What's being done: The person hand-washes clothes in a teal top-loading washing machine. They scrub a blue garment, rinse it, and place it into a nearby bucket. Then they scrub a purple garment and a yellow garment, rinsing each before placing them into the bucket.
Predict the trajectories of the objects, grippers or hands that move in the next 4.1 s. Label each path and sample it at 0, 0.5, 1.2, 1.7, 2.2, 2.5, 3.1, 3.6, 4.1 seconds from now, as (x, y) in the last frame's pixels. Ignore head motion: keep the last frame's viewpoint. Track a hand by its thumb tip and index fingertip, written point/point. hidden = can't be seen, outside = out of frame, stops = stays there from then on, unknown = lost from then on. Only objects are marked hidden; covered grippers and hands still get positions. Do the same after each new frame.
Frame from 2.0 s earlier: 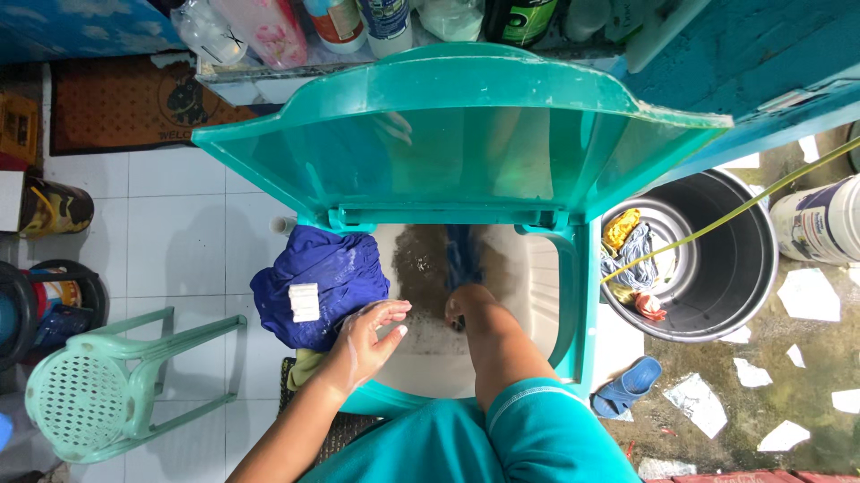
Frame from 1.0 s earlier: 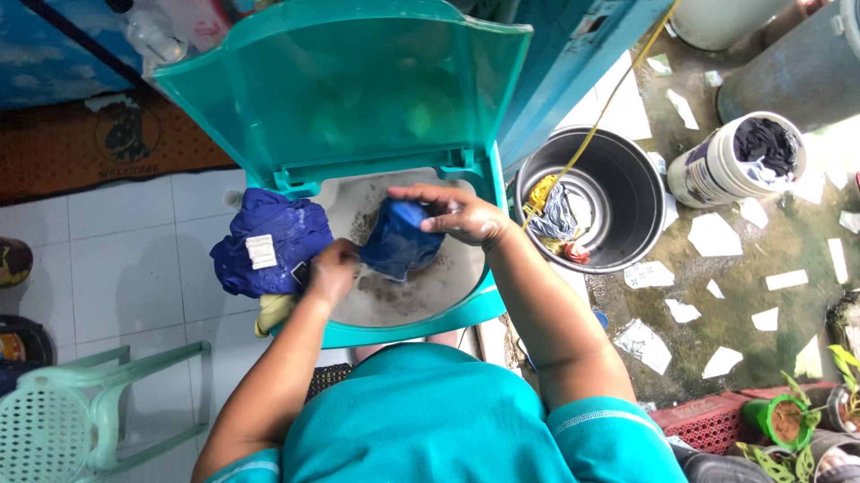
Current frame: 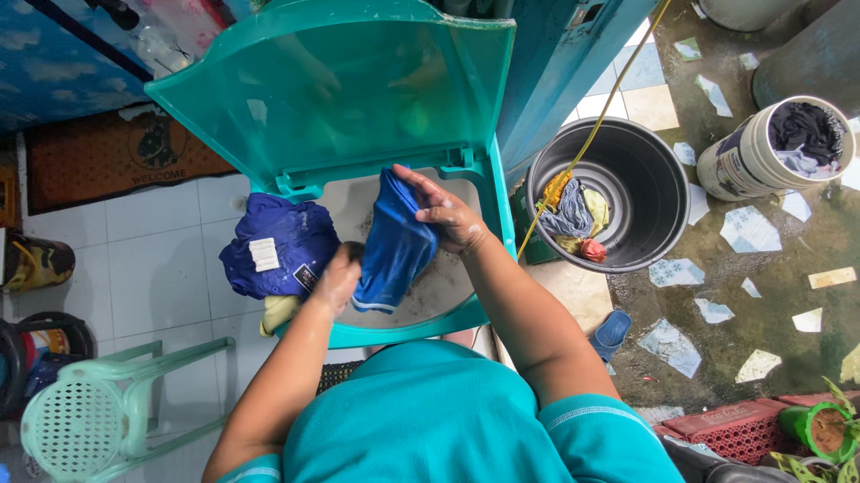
blue garment with white trim: (394, 246) (414, 244) (408, 246) (408, 245) (381, 262) (379, 258) (389, 252) (391, 254) (374, 267)
left hand: (361, 261)/(371, 247) (382, 283)/(382, 245) (355, 280)/(341, 273) (366, 283)/(366, 271) (330, 246)/(336, 250) (326, 240)/(335, 244) (336, 237)/(338, 245) (340, 243)/(349, 245) (366, 259)/(362, 232)
right hand: (423, 223)/(396, 172) (444, 239)/(405, 179) (461, 240)/(426, 172) (452, 235)/(426, 165) (429, 261)/(410, 219) (414, 238)/(412, 235) (422, 213)/(421, 217) (424, 215)/(421, 217) (394, 251)/(392, 260)

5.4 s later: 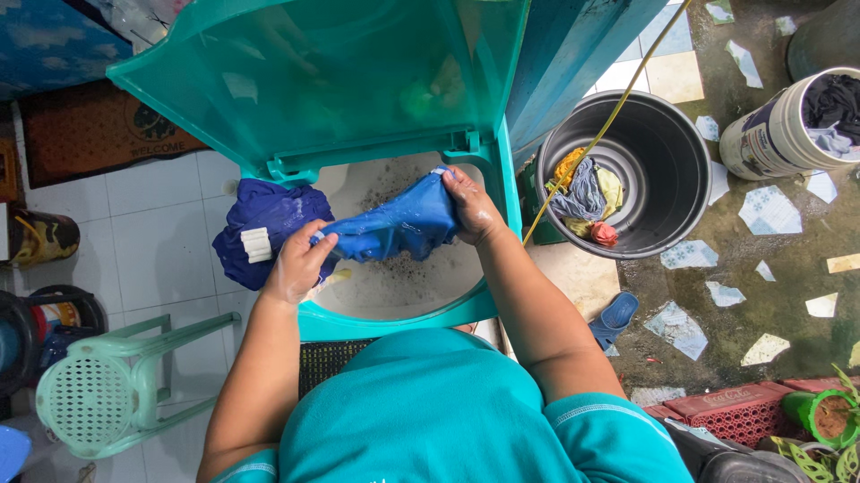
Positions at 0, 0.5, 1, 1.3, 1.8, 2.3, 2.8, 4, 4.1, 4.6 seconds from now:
blue garment with white trim: (396, 225) (380, 235) (377, 242) (370, 245) (371, 248) (398, 250) (416, 240) (409, 235) stops
left hand: (336, 238)/(338, 235) (316, 218)/(315, 221) (318, 219)/(326, 228) (306, 218)/(315, 218) (331, 217)/(349, 218) (363, 221)/(382, 227) (387, 258)/(373, 235) (363, 217)/(367, 221) (362, 213)/(363, 215) (400, 222)/(392, 206)
right hand: (446, 172)/(436, 175) (432, 182)/(417, 182) (422, 211)/(411, 188) (423, 242)/(403, 194) (407, 211)/(402, 201) (406, 188)/(429, 200) (426, 225)/(427, 222) (437, 195)/(419, 206) (441, 195)/(423, 205) (400, 240)/(413, 208)

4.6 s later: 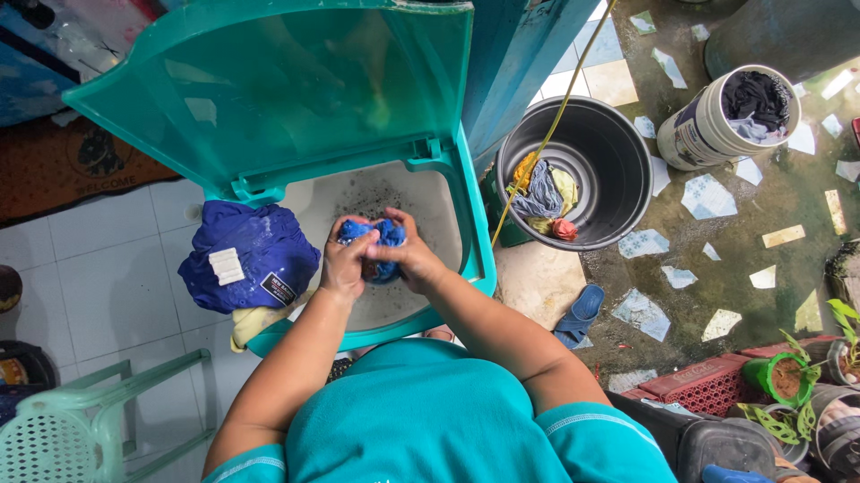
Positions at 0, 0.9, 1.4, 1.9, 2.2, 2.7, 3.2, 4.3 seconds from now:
blue garment with white trim: (378, 246) (371, 235) (361, 238) (536, 202) (543, 198) stops
purple garment: (247, 256) (247, 256) (247, 256) (247, 256) (247, 256) (247, 256) (247, 256) (267, 265)
left hand: (374, 233)/(365, 218) (378, 215)/(375, 230) (339, 193)/(369, 212) (370, 189)/(404, 205) (381, 203)/(398, 213) (384, 282)/(380, 268) (205, 263)/(206, 260) (250, 229)/(246, 230)
right hand: (376, 250)/(386, 218) (362, 269)/(372, 251) (361, 272)/(382, 218) (564, 213)/(562, 197) (598, 210)/(590, 200) (378, 249)/(371, 231) (228, 288)/(211, 250) (312, 264)/(321, 263)

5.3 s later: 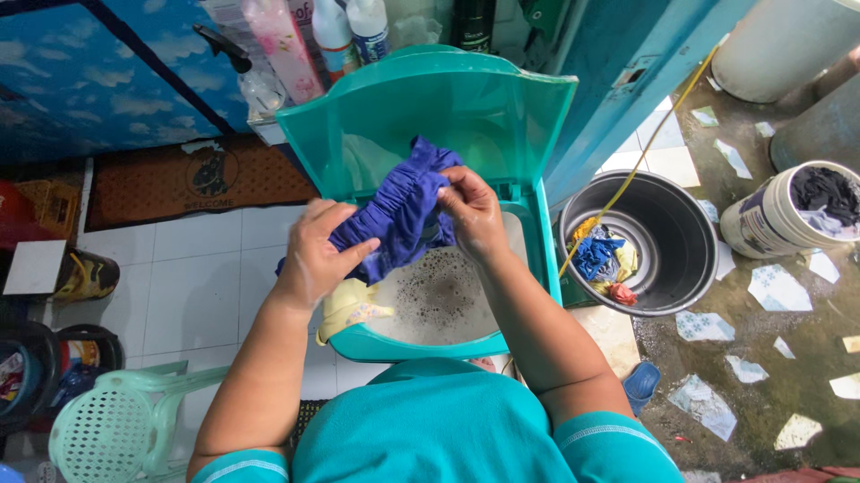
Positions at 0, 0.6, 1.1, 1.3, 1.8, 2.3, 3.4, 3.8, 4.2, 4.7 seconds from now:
purple garment: (394, 212) (459, 215) (434, 256) (423, 233) (427, 238) (423, 273) (425, 279) (420, 286) (415, 297) (427, 301)
left hand: (378, 247)/(367, 210) (457, 263)/(449, 238) (431, 213)/(437, 183) (461, 261)/(444, 166) (384, 269)/(359, 181) (364, 278)/(381, 268) (412, 295)/(410, 261) (408, 310)/(417, 269) (398, 304)/(410, 277) (402, 328)/(403, 304)
right hand: (438, 191)/(435, 182) (475, 180)/(472, 165) (468, 245)/(467, 267) (448, 291)/(440, 296) (520, 221)/(508, 217) (494, 234)/(484, 231) (471, 242)/(465, 248) (463, 248)/(460, 243) (414, 297)/(407, 268) (364, 313)/(348, 289)

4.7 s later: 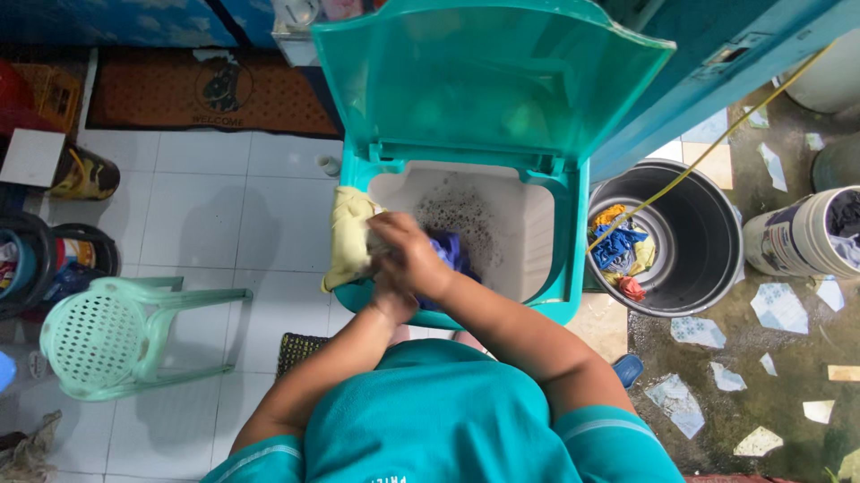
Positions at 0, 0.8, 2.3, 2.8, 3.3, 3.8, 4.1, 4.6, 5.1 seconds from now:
purple garment: (441, 258) (437, 260) (422, 257) (440, 240) (491, 243) (466, 251) (466, 270) (490, 255) (461, 262)
white ridged soap bar: hidden (330, 283) (347, 270) stops
left hand: (412, 280)/(416, 256) (420, 295)/(421, 282) (402, 243)/(404, 240) (420, 234)/(424, 212) (449, 240)/(444, 220) (434, 195)/(444, 202) (440, 219)/(450, 229) (426, 220)/(443, 224) (435, 209)/(453, 226)
right hand: (379, 262)/(366, 233) (347, 298)/(308, 272) (414, 221)/(417, 233) (487, 217)/(486, 224) (520, 206)/(517, 211) (478, 221)/(487, 229) (464, 201)/(478, 219) (447, 212)/(460, 220) (479, 192)/(486, 214)

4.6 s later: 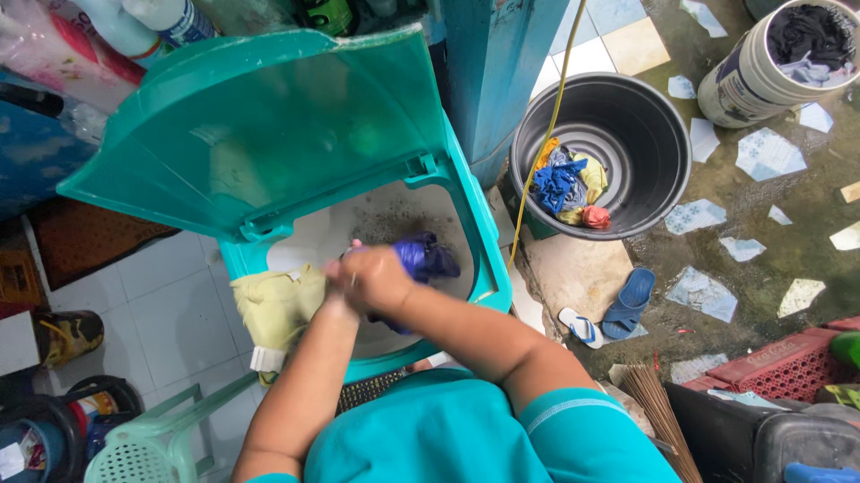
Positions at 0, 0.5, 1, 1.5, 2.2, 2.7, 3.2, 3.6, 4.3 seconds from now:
purple garment: (414, 268) (384, 291) (411, 256) (406, 277) (405, 275) (386, 276) (382, 249) (411, 259) (419, 249)
left hand: (345, 259)/(365, 253) (339, 251)/(369, 255) (345, 255)/(366, 251) (351, 257)/(366, 254) (353, 251)/(361, 249) (357, 292)/(356, 271) (340, 230)/(361, 230) (357, 251)/(377, 251) (348, 252)/(365, 252)
right hand: (336, 259)/(356, 258) (359, 223)/(381, 238) (340, 285)/(347, 278) (345, 274)/(352, 269) (326, 269)/(352, 265) (374, 187)/(402, 211) (335, 277)/(346, 274) (355, 229)/(358, 222) (349, 272)/(355, 269)

